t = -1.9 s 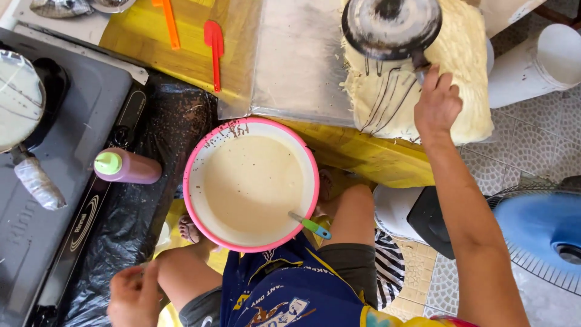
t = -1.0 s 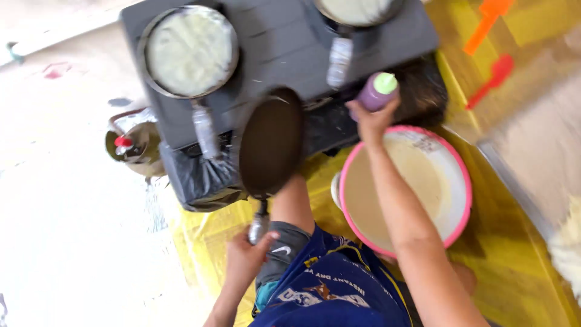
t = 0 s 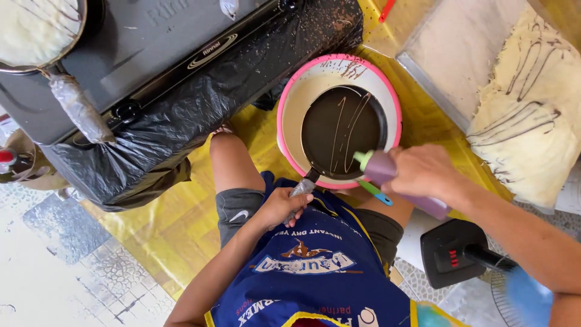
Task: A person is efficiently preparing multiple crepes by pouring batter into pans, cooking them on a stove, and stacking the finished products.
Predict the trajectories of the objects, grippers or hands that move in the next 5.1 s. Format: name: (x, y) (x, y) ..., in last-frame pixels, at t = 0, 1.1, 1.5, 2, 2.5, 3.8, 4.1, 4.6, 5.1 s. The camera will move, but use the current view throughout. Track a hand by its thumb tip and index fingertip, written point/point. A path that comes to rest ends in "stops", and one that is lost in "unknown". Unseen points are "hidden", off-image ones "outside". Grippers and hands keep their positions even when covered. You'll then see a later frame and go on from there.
small black frying pan with wrapped handle: (343, 133) (325, 118) (334, 123) (345, 117) (337, 104) (385, 134) (391, 124) (353, 133) (366, 146)
purple squeeze bottle with green cap: (399, 178) (208, 76) stops
ladle with green handle: (372, 191) (357, 180) (396, 158) (391, 148) (409, 117) (415, 146) (406, 157) (398, 152) (355, 175)
left hand: (313, 196)/(303, 207) (287, 198)/(268, 210) (285, 172)/(259, 175) (301, 152)/(290, 167) (289, 155)/(290, 173) (326, 181)/(316, 189) (328, 179)/(320, 189) (302, 176)/(284, 179) (294, 172)/(287, 174)
right hand: (385, 186)/(398, 158) (357, 186)/(362, 187) (413, 171)/(412, 173) (413, 188)/(414, 168) (431, 167)/(431, 145) (430, 195)/(439, 178) (425, 203)/(437, 189) (412, 192)/(418, 180) (364, 199)/(364, 187)

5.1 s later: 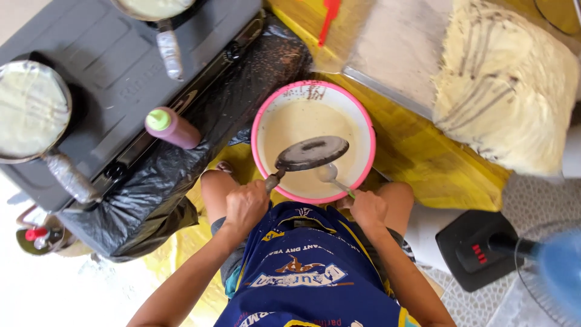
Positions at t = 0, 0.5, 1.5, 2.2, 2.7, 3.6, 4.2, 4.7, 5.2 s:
small black frying pan with wrapped handle: (312, 153) (310, 150) (239, 78) (18, 111) (25, 117) (38, 128) stops
small black frying pan with wrapped handle: (29, 111) (29, 111) outside (313, 90) (522, 52) (447, 31) (143, 123) (132, 163) (302, 163)
purple squeeze bottle with green cap: (173, 128) (173, 128) (173, 128) (173, 128) (173, 128) (173, 128) (187, 122) (199, 117) (319, 164)
ladle with green handle: (340, 184) (342, 190) hidden (353, 199) stops
left hand: (265, 191)/(259, 195) (264, 189)/(261, 190) (205, 163)/(211, 170) (60, 158)/(77, 170) (187, 212)/(222, 230) (286, 212)/(277, 225) (223, 214)/(218, 208) (167, 245)/(177, 256) (275, 222)/(272, 233)
right hand: (353, 206)/(351, 194) (340, 200)/(346, 186) (15, 131)/(19, 142) (364, 176)/(339, 162) (498, 125)/(532, 97) (526, 62)/(532, 36) (211, 177)/(215, 201) (192, 132)/(200, 106) (315, 182)/(327, 155)

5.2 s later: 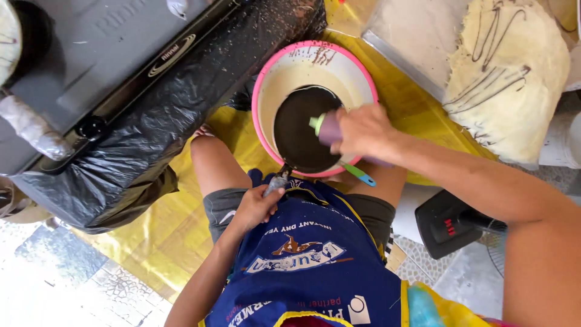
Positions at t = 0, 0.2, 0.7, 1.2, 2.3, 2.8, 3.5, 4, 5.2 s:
small black frying pan with wrapped handle: (310, 130) (320, 125) (260, 92) (73, 84) (306, 107) (301, 87) (344, 87) (355, 116) (326, 117)
purple squeeze bottle with green cap: (338, 132) (353, 158) (355, 90) (191, 63) stops
ladle with green handle: (357, 173) (357, 173) (357, 173) hidden (378, 144) (378, 103) (368, 120) (389, 114) (341, 161)
left hand: (282, 190)/(277, 202) (289, 185)/(283, 196) (245, 181)/(246, 193) (167, 218)/(172, 224) (272, 153)/(265, 166) (268, 139)/(269, 158) (305, 142)/(306, 161) (307, 167)/(301, 180) (272, 164)/(262, 165)
right hand: (331, 151)/(344, 123) (341, 175)/(353, 147) (334, 89)/(361, 72) (199, 98)/(221, 40) (409, 174)/(409, 157) (409, 150)/(411, 128) (401, 165)/(404, 144) (404, 160)/(413, 142) (357, 181)/(352, 173)

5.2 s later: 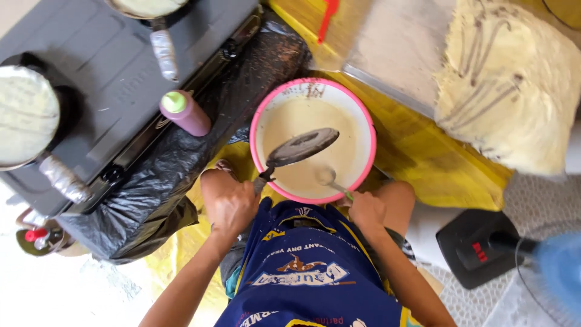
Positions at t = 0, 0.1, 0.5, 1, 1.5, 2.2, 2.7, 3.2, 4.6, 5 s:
small black frying pan with wrapped handle: (302, 147) (303, 148) (303, 138) (295, 150) outside outside (209, 54) stops
small black frying pan with wrapped handle: (150, 6) (150, 6) (150, 6) outside outside (502, 59) (508, 47) (470, 18) (295, 159) (301, 152)
purple squeeze bottle with green cap: (186, 113) (186, 113) (186, 113) (186, 113) (186, 113) (186, 113) (186, 113) (186, 113) (321, 145) (362, 184)
ladle with green handle: (338, 186) (339, 190) (353, 198) stops
left hand: (259, 193)/(247, 195) (258, 191)/(248, 197) (258, 183)/(248, 190) (277, 191)/(269, 204) (192, 39)/(203, 54) (166, 21)/(195, 38) (256, 130)/(287, 152) (307, 171)/(314, 178) (287, 223)/(280, 228) (290, 217)/(286, 222)
right hand: (354, 205)/(350, 197) (349, 205)/(344, 195) (337, 138)/(330, 128) (142, 41)/(154, 56) (345, 42)/(326, 36) (463, 156)/(456, 159) (509, 134)/(529, 104) (518, 90)/(529, 51) (329, 167)/(327, 136) (349, 202)/(358, 169)

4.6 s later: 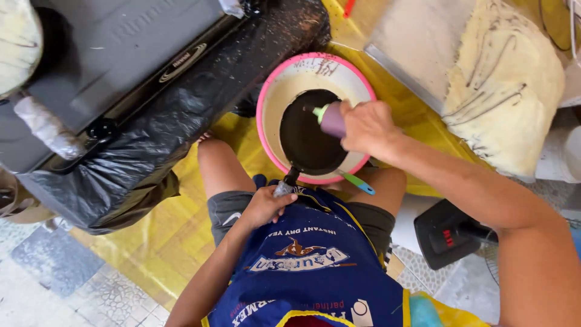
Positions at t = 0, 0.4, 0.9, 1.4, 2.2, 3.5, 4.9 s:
small black frying pan with wrapped handle: (315, 132) (325, 126) (127, 73) (248, 96) (54, 97) (437, 247) (273, 118)
purple squeeze bottle with green cap: (340, 121) (381, 164) (263, 76) (319, 129) (184, 85) stops
red spatula: (350, 7) (350, 7) (350, 7) (350, 7) (350, 7) (414, 269) (350, 14)
left hand: (295, 197)/(286, 202) (302, 192)/(294, 196) (195, 184)/(187, 201) (252, 186)/(245, 195) (176, 215)/(169, 210) (396, 252)/(378, 255) (269, 195)/(267, 200)
right hand: (346, 144)/(346, 112) (369, 181)/(377, 149) (246, 96)/(260, 36) (304, 149)/(302, 114) (240, 73)/(230, 49) (420, 286)/(421, 280) (342, 58)/(345, 63)

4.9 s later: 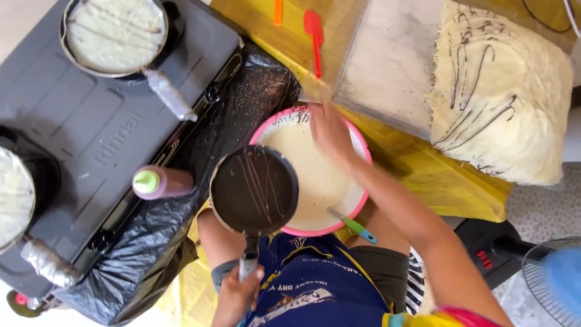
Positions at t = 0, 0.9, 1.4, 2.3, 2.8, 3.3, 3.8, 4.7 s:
small black frying pan with wrapped handle: (254, 189) (294, 175) (281, 169) (328, 193) (336, 184) (346, 179) (312, 160) (314, 184)
ladle with green handle: (352, 224) (372, 210) (350, 189) (356, 196) (390, 190) (366, 207) (371, 209) (346, 227)
left hand: (261, 270)/(263, 272) (277, 233)/(259, 239) (268, 225)/(268, 239) (304, 228)/(301, 246) (309, 252)/(308, 262) (329, 264)/(326, 270) (300, 231)/(298, 240) (266, 237)/(263, 238)
right hand: (311, 116)/(315, 118) (419, 229)/(410, 213) (407, 220)/(394, 204) (400, 232)/(396, 210) (431, 238)/(427, 218) (418, 247)/(408, 229) (407, 247)/(414, 226) (352, 236)/(351, 225)

